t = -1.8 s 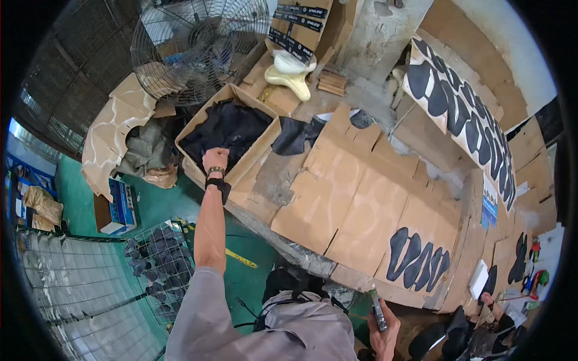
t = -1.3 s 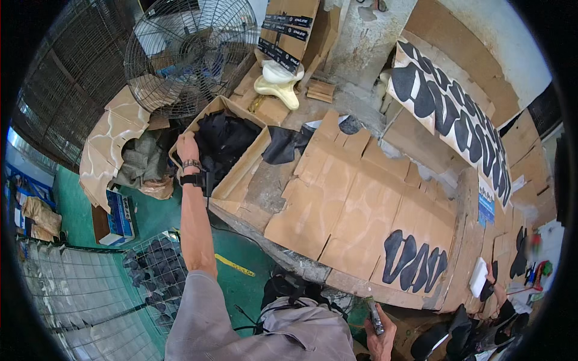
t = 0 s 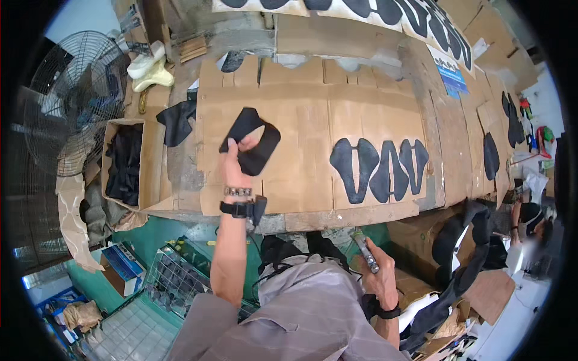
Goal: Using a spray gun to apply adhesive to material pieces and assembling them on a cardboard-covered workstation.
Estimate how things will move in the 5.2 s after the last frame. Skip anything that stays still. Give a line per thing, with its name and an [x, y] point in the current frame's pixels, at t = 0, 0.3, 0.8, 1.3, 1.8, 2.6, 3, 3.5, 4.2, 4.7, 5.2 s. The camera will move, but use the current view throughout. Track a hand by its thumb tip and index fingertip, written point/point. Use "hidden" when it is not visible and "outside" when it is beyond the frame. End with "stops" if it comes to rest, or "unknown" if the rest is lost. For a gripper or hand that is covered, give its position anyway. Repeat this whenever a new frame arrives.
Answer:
black slotted fabric piece: [252, 142] [281, 170] [293, 138] [306, 166] [310, 173] [314, 175] [308, 178] [311, 172] [311, 178] [305, 178] [306, 176]
metal spray gun: [366, 251] [370, 250] [381, 244] [388, 243] [386, 244] [385, 245] [383, 244] [383, 243] [389, 241] [392, 245] [393, 248]
left hand: [230, 140]/[245, 139] [262, 178]/[275, 174] [280, 134]/[289, 126] [319, 190]/[311, 181] [325, 194]/[322, 197] [300, 187]/[292, 182] [291, 185]/[283, 181] [331, 210]/[332, 185] [304, 148]/[302, 139] stops
right hand: [362, 263]/[367, 242] [370, 259]/[373, 239] [378, 255]/[382, 232] [387, 253]/[389, 232] [386, 254]/[387, 233] [385, 253]/[386, 233] [384, 253]/[386, 234] [384, 253]/[385, 232] [391, 250]/[391, 230] [392, 254]/[395, 235] [392, 257]/[396, 237]

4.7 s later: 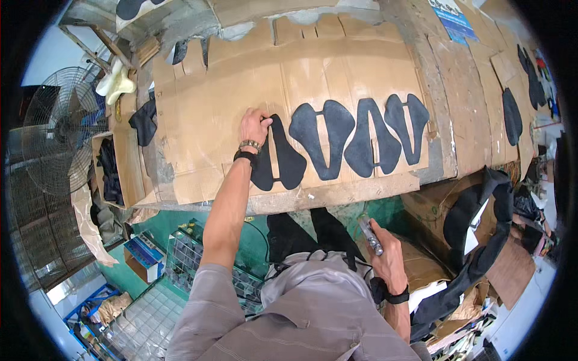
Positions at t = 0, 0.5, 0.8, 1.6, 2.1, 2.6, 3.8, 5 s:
metal spray gun: [371, 235] [370, 239] [352, 250] [331, 291] [332, 305] [342, 301] [374, 279] [384, 265]
left hand: [268, 122]/[265, 116] [268, 118]/[263, 112] [300, 159]/[291, 132] [302, 161]/[288, 134] [313, 189]/[300, 160] [313, 189]/[301, 160] [308, 184]/[295, 160] [336, 185]/[319, 181]
right hand: [371, 245]/[374, 222] [369, 249]/[374, 225] [350, 261]/[357, 237] [329, 304]/[332, 276] [334, 319]/[332, 289] [344, 318]/[342, 281] [373, 292]/[371, 260] [389, 273]/[373, 253]

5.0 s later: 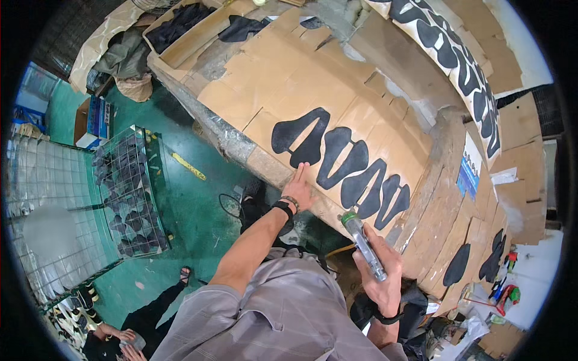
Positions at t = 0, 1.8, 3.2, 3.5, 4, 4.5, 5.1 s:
metal spray gun: [363, 245] [326, 235] [281, 187] [256, 181] [264, 185] [256, 203] [300, 204]
air hose with metal coupling: hidden hidden hidden [295, 220] [298, 224] [292, 234] hidden
left hand: [316, 198]/[305, 187] [223, 249]/[224, 251] [307, 221]/[309, 202] [290, 201]/[292, 195] [292, 210]/[289, 201] [269, 206]/[277, 191] [307, 244]/[310, 235]
right hand: [358, 258]/[366, 226] [322, 247]/[324, 222] [281, 210]/[293, 174] [294, 230]/[296, 208] [288, 230]/[292, 219] [282, 240]/[287, 226] [292, 234]/[305, 201]

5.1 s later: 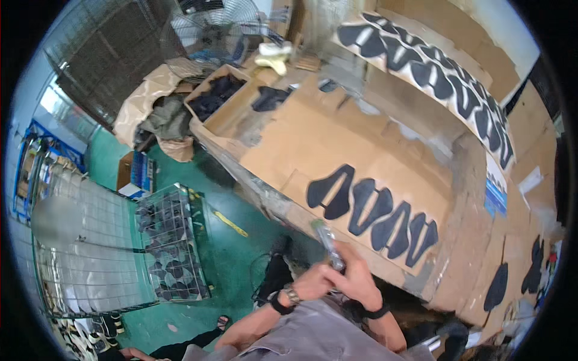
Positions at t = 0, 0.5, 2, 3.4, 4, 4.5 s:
metal spray gun: [329, 245] [376, 257] [362, 275] [363, 291] stops
left hand: [337, 280]/[340, 272] [300, 262]/[314, 241] [245, 269]/[249, 268] [252, 264]/[255, 261] stops
right hand: [322, 268]/[332, 242] [364, 269]/[380, 245] [355, 285]/[366, 257] [361, 297]/[374, 271] [360, 302]/[374, 278] [358, 302]/[371, 275]

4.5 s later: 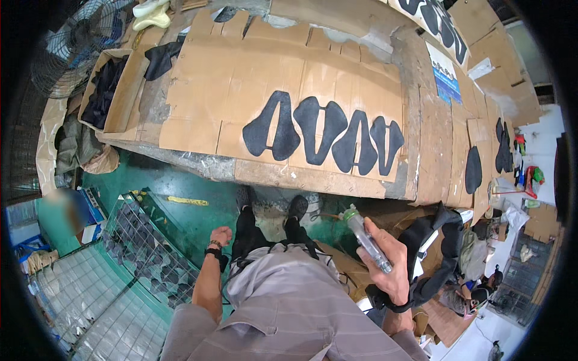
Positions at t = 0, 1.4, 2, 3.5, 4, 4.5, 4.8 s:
metal spray gun: [367, 239] [373, 230] [358, 228] [403, 224] [352, 209] [274, 229] [238, 219]
left hand: [228, 232]/[229, 227] [226, 228]/[229, 224] [231, 235]/[232, 230] [251, 248]/[253, 246] [275, 256]/[275, 258] [233, 246]/[234, 244] [216, 247]/[217, 246]
right hand: [361, 253]/[365, 222] [367, 241]/[375, 207] [354, 242]/[354, 209] [399, 233]/[399, 208] [354, 225]/[342, 197] [277, 242]/[264, 213] [246, 232]/[230, 203]

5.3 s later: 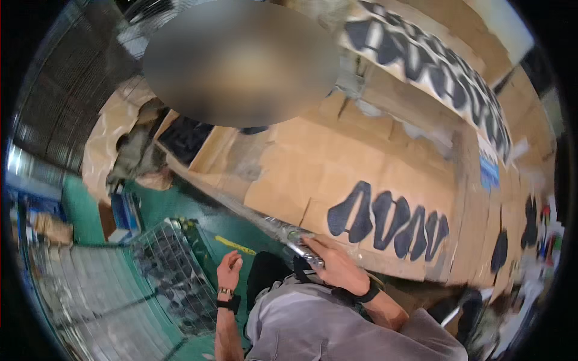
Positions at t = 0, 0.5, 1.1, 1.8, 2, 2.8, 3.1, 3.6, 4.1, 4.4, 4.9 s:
metal spray gun: [301, 248] [271, 236] [247, 209] [260, 209] [255, 200] [256, 191] [265, 188] [268, 186] [267, 169] [270, 139] [286, 100]
air hose with metal coupling: hidden hidden [248, 253] [258, 258] [256, 248] [261, 245] [267, 239] [273, 230] [291, 249] [296, 278] [288, 290]
left hand: [242, 263]/[238, 255] [273, 250]/[280, 232] [248, 182]/[253, 177] [261, 180]/[273, 168] [257, 180]/[265, 167] [260, 173]/[259, 160] [270, 165]/[266, 158] [275, 161]/[267, 158] [272, 152]/[264, 147] [273, 122]/[265, 120] [292, 86]/[282, 82]
right hand: [313, 263]/[305, 237] [268, 245]/[287, 228] [238, 254]/[255, 250] [249, 254]/[265, 251] [245, 250]/[260, 248] [250, 245]/[270, 235] [255, 233]/[277, 227] [265, 225]/[279, 224] [283, 245]/[293, 248] [289, 273]/[294, 278] [282, 288]/[288, 291]

